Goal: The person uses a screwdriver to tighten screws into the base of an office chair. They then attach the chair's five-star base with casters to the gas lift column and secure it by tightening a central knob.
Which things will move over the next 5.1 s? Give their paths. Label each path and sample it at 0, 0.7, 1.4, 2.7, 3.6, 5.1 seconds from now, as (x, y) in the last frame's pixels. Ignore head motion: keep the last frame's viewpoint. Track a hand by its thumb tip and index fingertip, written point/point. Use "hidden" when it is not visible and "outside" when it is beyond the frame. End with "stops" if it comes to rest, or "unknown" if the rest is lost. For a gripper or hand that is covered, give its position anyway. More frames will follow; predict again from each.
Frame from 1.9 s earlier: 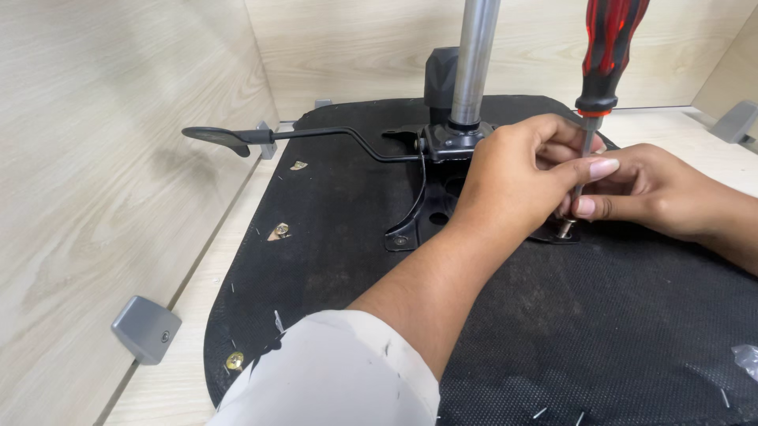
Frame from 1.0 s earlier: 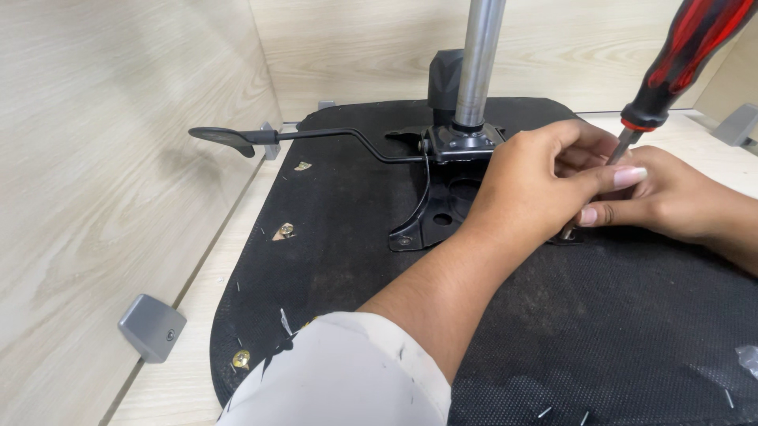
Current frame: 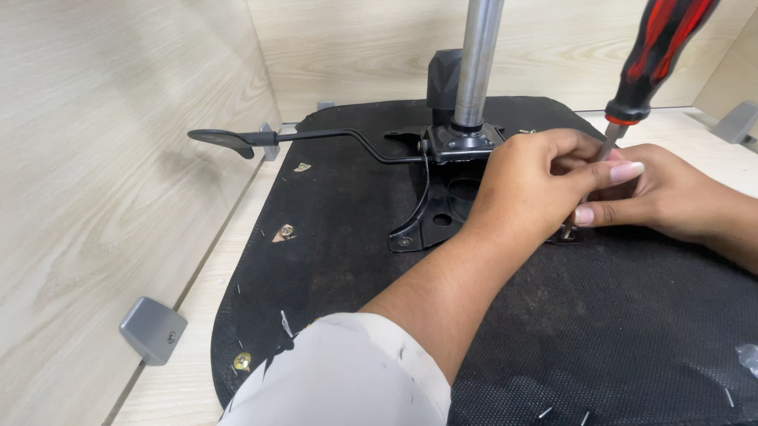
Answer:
red and black screwdriver: (634, 95) (632, 89) (595, 94) (598, 114) (584, 121) (587, 122)
brass screw: (568, 231) (572, 227) (575, 231) (582, 220) (584, 220) (581, 225)
left hand: (635, 170)/(606, 156) (622, 164)/(624, 147) (613, 165)/(641, 128) (577, 156)/(574, 188) (574, 161)/(561, 189) (566, 163)/(561, 186)
right hand: (583, 217)/(573, 204) (590, 205)/(580, 201) (591, 211)/(583, 196) (579, 230)/(562, 208) (581, 235)/(570, 214) (590, 224)/(577, 210)

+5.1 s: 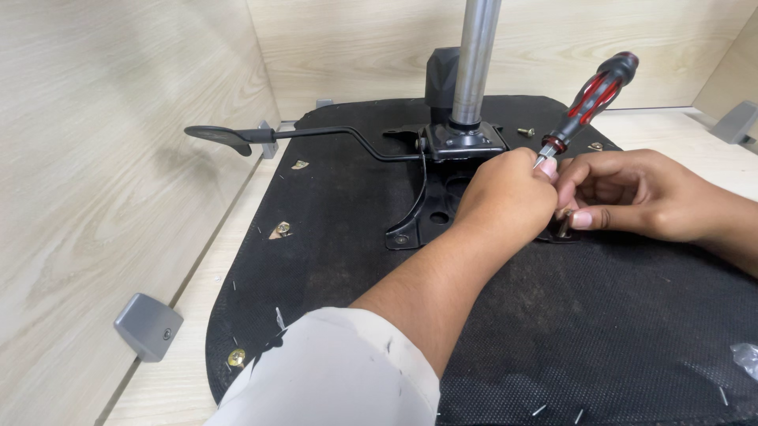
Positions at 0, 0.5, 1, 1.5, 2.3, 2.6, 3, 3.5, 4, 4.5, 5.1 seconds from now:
red and black screwdriver: (571, 121) (570, 120) (568, 118) (572, 121) (569, 121) (569, 123) (570, 121) (571, 120) (575, 122) (572, 121) (575, 144)
brass screw: (565, 222) (567, 222) (567, 221) (568, 218) (568, 217) (568, 216) (567, 215) (570, 215) (570, 214) (574, 204) (538, 196)
left hand: (550, 161)/(546, 184) (548, 161)/(544, 189) (548, 156)/(549, 186) (549, 161)/(545, 186) (546, 161)/(541, 184) (545, 161)/(541, 183) (549, 160)/(543, 186) (550, 159)/(544, 185) (552, 161)/(547, 189) (550, 159)/(542, 185) (550, 232)/(510, 193)
right hand: (574, 221)/(561, 207) (578, 218)/(569, 205) (581, 233)/(560, 208) (568, 229)/(567, 210) (566, 235)/(554, 201) (564, 238)/(563, 208) (559, 235)/(567, 219) (566, 231)/(562, 223) (562, 234)/(570, 221) (572, 221)/(567, 214) (554, 186)/(569, 182)

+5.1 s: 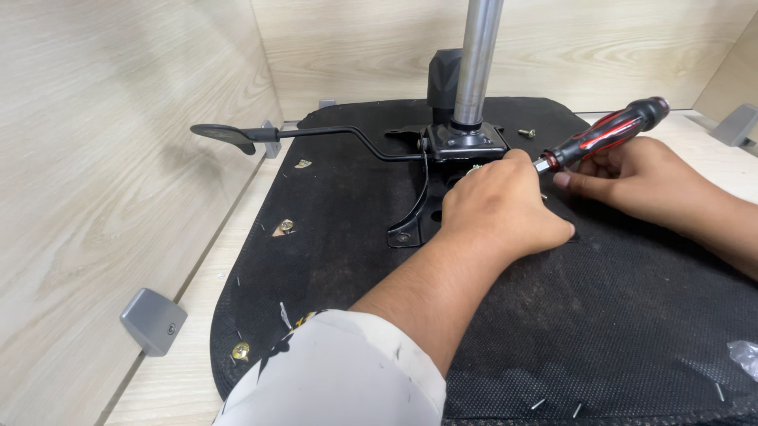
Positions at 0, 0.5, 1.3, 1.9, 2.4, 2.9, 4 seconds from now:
red and black screwdriver: (583, 144) (593, 154) (576, 182) (555, 169) (600, 86) (660, 44) (642, 45)
black seat mechanism with gas lift column: (464, 146) (463, 148) (452, 132) (448, 122) (432, 114) stops
left hand: (557, 231)/(517, 192) (566, 252)/(522, 180) (522, 206)/(497, 188) (505, 193)/(480, 179) (564, 133)/(560, 145) (632, 101)/(622, 99) (631, 99)/(621, 96)
right hand: (562, 186)/(576, 183) (550, 198)/(573, 192) (566, 202)/(579, 190) (590, 184)/(578, 173) (634, 120)/(621, 121) (643, 115)/(629, 112) (627, 118)/(621, 111)

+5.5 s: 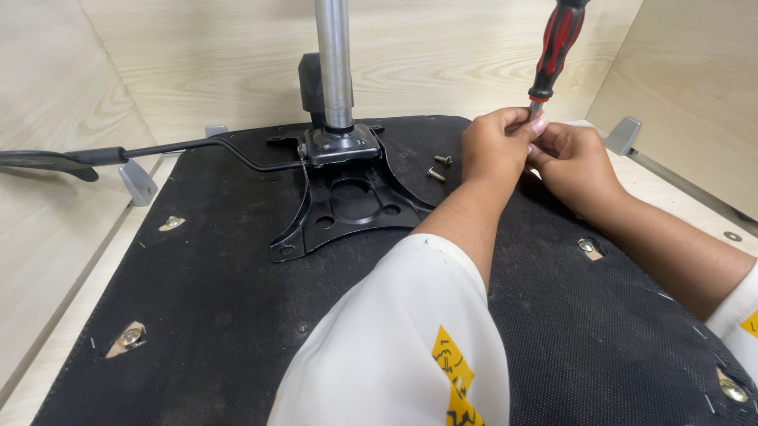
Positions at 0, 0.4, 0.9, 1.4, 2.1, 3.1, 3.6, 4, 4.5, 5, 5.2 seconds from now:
red and black screwdriver: (547, 73) (538, 72) (551, 67) (548, 72) (553, 74) (554, 72) (535, 72) (492, 64) (515, 72) stops
left hand: (545, 120)/(536, 117) (544, 122)/(531, 126) (537, 126)/(534, 115) (544, 125)/(532, 114) (548, 123)/(546, 119) (549, 118)/(541, 116) (547, 122)/(523, 121) (517, 100)/(509, 106) (520, 108)/(511, 114) stops
right hand: (523, 147)/(518, 143) (524, 151)/(529, 152) (526, 147)/(524, 147) (527, 150)/(523, 149) (528, 151)/(524, 150) (527, 150)/(519, 146) (512, 173)/(528, 168) (516, 171)/(526, 165) (516, 172)/(527, 165) (514, 172)/(526, 163) (516, 169)/(519, 160)

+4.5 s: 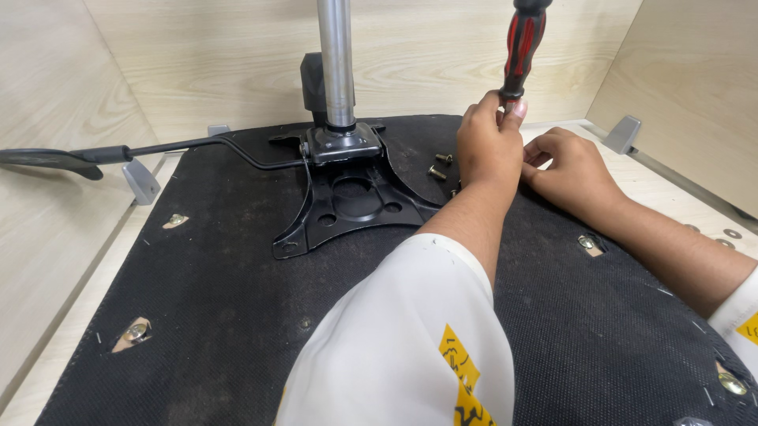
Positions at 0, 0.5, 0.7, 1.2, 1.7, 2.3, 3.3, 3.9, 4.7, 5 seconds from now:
red and black screwdriver: (518, 69) (516, 68) (518, 68) (517, 66) (517, 64) (531, 67) (539, 64) (538, 64) (564, 71) (555, 68)
left hand: (522, 105)/(513, 111) (521, 104)/(512, 110) (523, 104)/(513, 108) (524, 105)/(515, 112) (532, 98)/(521, 105) (552, 107)/(539, 102) (553, 103)/(535, 111) (553, 102)/(536, 112) (562, 110)/(550, 124) (558, 110)/(541, 121)
right hand: (518, 170)/(529, 162) (516, 170)/(528, 160) (518, 166)/(521, 157) (518, 167)/(525, 156) (519, 166)/(524, 155) (521, 164)/(527, 154) (521, 162)/(528, 154) (520, 160)/(530, 155) (540, 144)/(525, 151) (529, 151)/(528, 145)

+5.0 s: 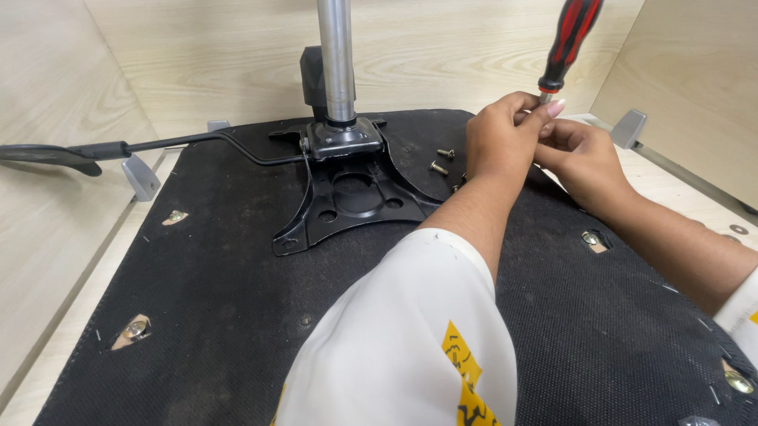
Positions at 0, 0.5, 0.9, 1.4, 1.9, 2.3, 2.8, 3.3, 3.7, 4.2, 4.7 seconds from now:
red and black screwdriver: (558, 64) (567, 66) (548, 65) (546, 63) (543, 65) (551, 65) (529, 68) (554, 62) (504, 55) stops
left hand: (560, 107)/(543, 118) (548, 116)/(543, 112) (547, 115)/(534, 113) (539, 111)/(540, 101) (544, 115)/(532, 112) (549, 111)/(540, 109) (558, 113)/(524, 118) (536, 116)/(531, 102) (511, 97)/(517, 102) stops
right hand: (531, 148)/(530, 142) (531, 147)/(527, 143) (528, 147)/(530, 149) (533, 144)/(527, 141) (527, 146)/(530, 145) (530, 144)/(528, 143) (526, 143)/(529, 145) (530, 138)/(527, 136) (521, 161)/(531, 157) (520, 156)/(522, 152) (520, 160)/(522, 151)

